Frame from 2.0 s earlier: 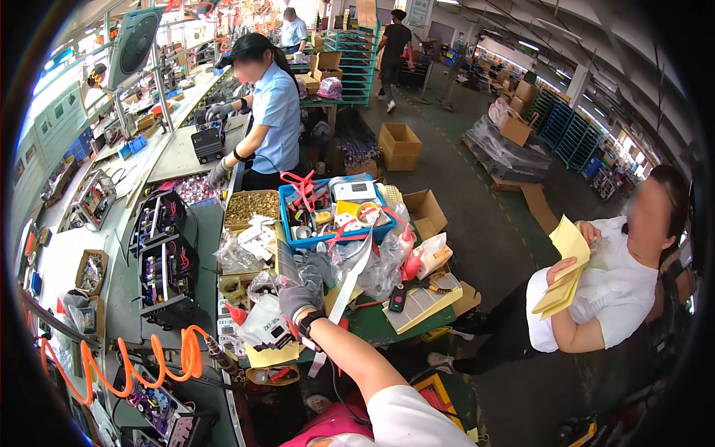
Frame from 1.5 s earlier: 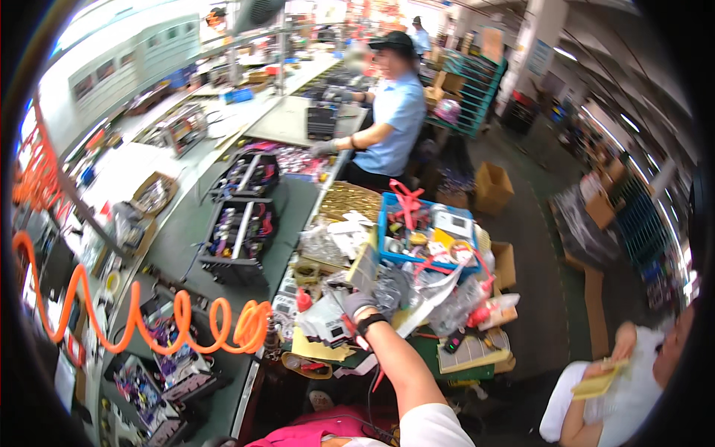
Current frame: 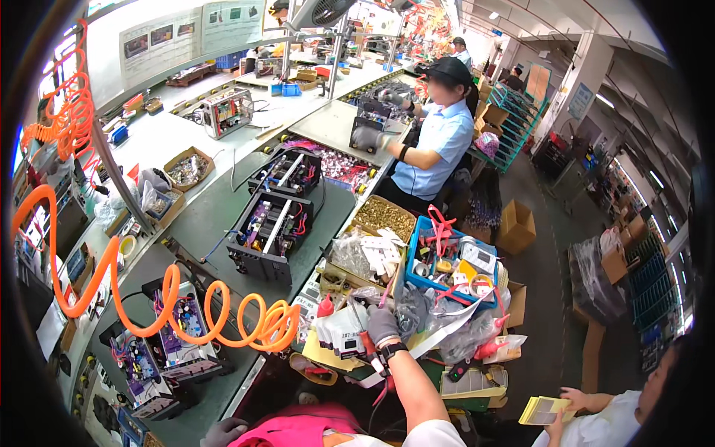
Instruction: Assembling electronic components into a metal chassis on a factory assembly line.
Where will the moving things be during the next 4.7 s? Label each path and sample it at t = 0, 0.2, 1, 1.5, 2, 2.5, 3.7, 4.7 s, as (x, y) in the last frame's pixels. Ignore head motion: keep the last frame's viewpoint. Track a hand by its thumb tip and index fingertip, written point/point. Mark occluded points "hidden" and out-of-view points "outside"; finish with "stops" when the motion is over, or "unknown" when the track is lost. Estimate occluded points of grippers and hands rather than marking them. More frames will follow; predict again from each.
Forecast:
black welder chassis with purple circuit board: (184, 330) (184, 330) (184, 330) (184, 330) (184, 330) (184, 330) (184, 330) (177, 310)
left hand: (244, 428)/(246, 423) (250, 424)/(251, 418) (244, 382)/(264, 391) (234, 401)/(247, 411) (222, 398)/(224, 403) (227, 396)/(232, 397) (211, 377)/(206, 385) (192, 350)/(193, 344)
right hand: (371, 315)/(370, 312) (368, 318)/(366, 314) (240, 410)/(239, 401) (221, 428)/(221, 419) (266, 425)/(268, 417) outside (301, 420)/(302, 412) (208, 330)/(198, 313)

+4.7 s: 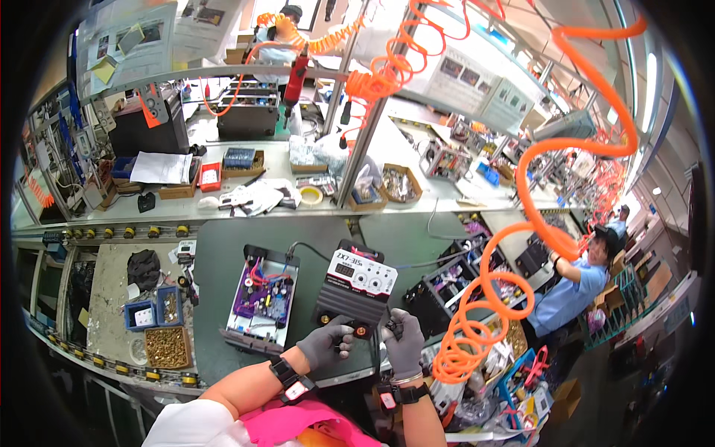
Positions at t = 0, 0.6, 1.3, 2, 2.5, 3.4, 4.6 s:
left hand: (349, 331)/(351, 327) (353, 319)/(355, 320) (352, 320)/(353, 323) (353, 320)/(356, 321) (343, 297)/(361, 318) (345, 297)/(366, 321) (351, 302)/(362, 320)
right hand: (386, 331)/(394, 315) (382, 282)/(381, 269) (380, 282)/(383, 271) (379, 282)/(378, 276) (347, 326)/(350, 306) (369, 287)/(369, 274) (363, 288)/(366, 282)

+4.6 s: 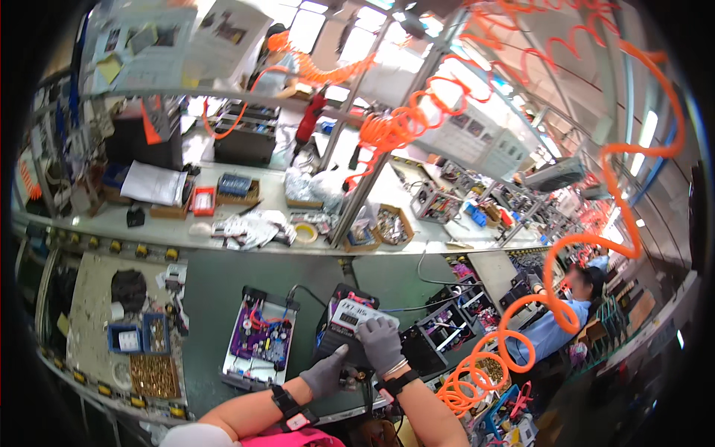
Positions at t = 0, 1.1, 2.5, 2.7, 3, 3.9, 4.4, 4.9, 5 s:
black welder chassis with purple circuit board: (351, 331) (342, 327) (339, 362) stops
black welder chassis with purple circuit board: (260, 340) (260, 340) (260, 340) (260, 340) (260, 340) (255, 332) (272, 318) (267, 319) (265, 319)
left hand: (347, 347)/(357, 364) (334, 355)/(343, 369) (289, 410)/(294, 420) (275, 402)/(282, 412) (244, 380)/(252, 388) (242, 380)/(238, 382) (264, 359)/(273, 358) (266, 367)/(273, 351) (266, 367)/(274, 350)
right hand: (359, 334)/(363, 329) (350, 316)/(354, 309) (272, 433)/(276, 426) (271, 433)/(273, 425) (281, 420)/(281, 412) (292, 413)/(297, 394) (308, 328)/(304, 314) (288, 308)/(291, 302) (288, 308)/(289, 302)

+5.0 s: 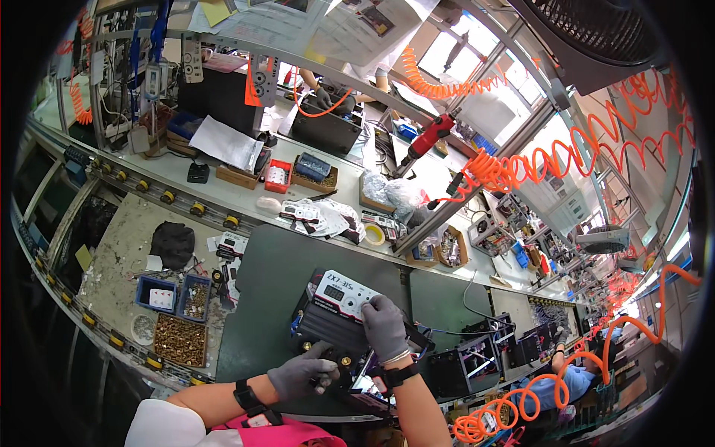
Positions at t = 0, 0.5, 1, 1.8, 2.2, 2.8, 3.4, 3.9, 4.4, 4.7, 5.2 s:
black welder chassis with purple circuit board: (334, 316) (335, 316) (335, 317) (335, 320) (341, 315) (340, 314) (332, 318) (334, 317) (336, 321) (332, 323) (318, 327)
left hand: (333, 367)/(338, 350) (333, 367)/(337, 350) (333, 368)/(338, 351) (334, 354)/(342, 354) (322, 331)/(354, 347) (320, 331)/(347, 348) (323, 337)/(344, 350) (332, 344)/(346, 350) (335, 352)/(346, 355) (332, 365)/(340, 363) (312, 383)/(323, 381)
right hand: (363, 312)/(367, 307) (372, 315)/(370, 298) (367, 312)/(363, 306) (367, 317)/(361, 307) (331, 369)/(324, 351) (343, 358)/(341, 342) (355, 306)/(350, 297) (355, 309)/(350, 299) (350, 312)/(350, 308) (337, 305)/(345, 291) (317, 320)/(325, 315)

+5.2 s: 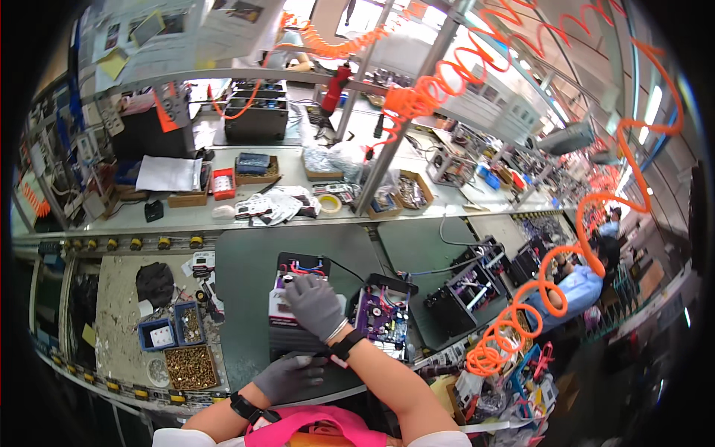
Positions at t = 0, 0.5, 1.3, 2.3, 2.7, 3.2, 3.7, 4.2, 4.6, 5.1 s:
black welder chassis with purple circuit board: (382, 318) (382, 318) (382, 318) (346, 314) (331, 307) (290, 326) (273, 335) stops
black welder chassis with purple circuit board: (299, 307) (253, 278) stops
green conveyor pallet: (307, 313) (307, 313) (307, 313) (307, 313) (307, 313) (274, 290) (277, 313) stops
left hand: (306, 361)/(319, 357) (317, 391)/(324, 383) (250, 317)/(250, 319) (286, 366)/(287, 361) (276, 361)/(276, 360) (234, 377)/(235, 375) (219, 405)/(219, 397) (308, 411)/(302, 397) (293, 440)/(281, 430) (250, 345)/(255, 342)
right hand: (287, 299)/(292, 292) (408, 369)/(414, 354) (326, 388)/(319, 373) (375, 301)/(374, 298) (356, 292)/(356, 288) (317, 319)/(317, 306) (371, 347)/(390, 331) (337, 384)/(334, 390) (393, 342)/(386, 350) (344, 329)/(349, 310)

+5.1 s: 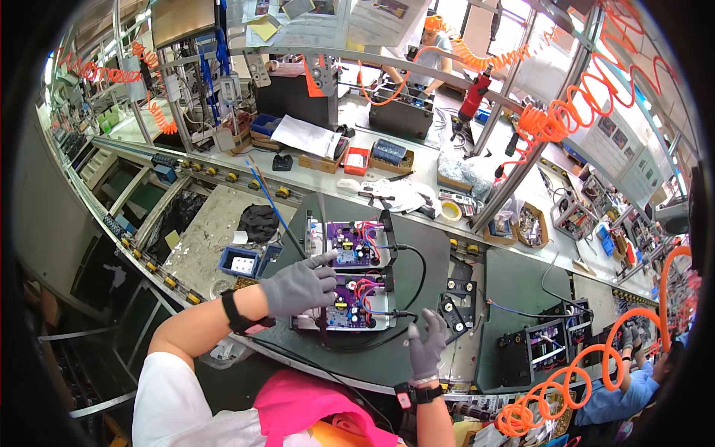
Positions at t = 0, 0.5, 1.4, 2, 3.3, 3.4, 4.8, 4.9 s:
black welder chassis with purple circuit board: (350, 244) (347, 242) (341, 215) (168, 163) (168, 163) (168, 163) hidden hidden
green conveyor pallet: (357, 291) (357, 291) (357, 291) (357, 291) (222, 238) (208, 226) hidden hidden
left hand: (321, 297)/(327, 297) (311, 323)/(316, 320) (300, 331)/(304, 324) (311, 292)/(333, 285) (175, 317)/(158, 298) (184, 322)/(168, 302) (378, 368)/(376, 367) (356, 368)/(355, 367)
right hand: (413, 328)/(426, 312) (397, 270)/(392, 248) (372, 196)/(376, 186) (431, 293)/(440, 283) (250, 298)/(254, 299) (235, 292)/(235, 292) outside outside

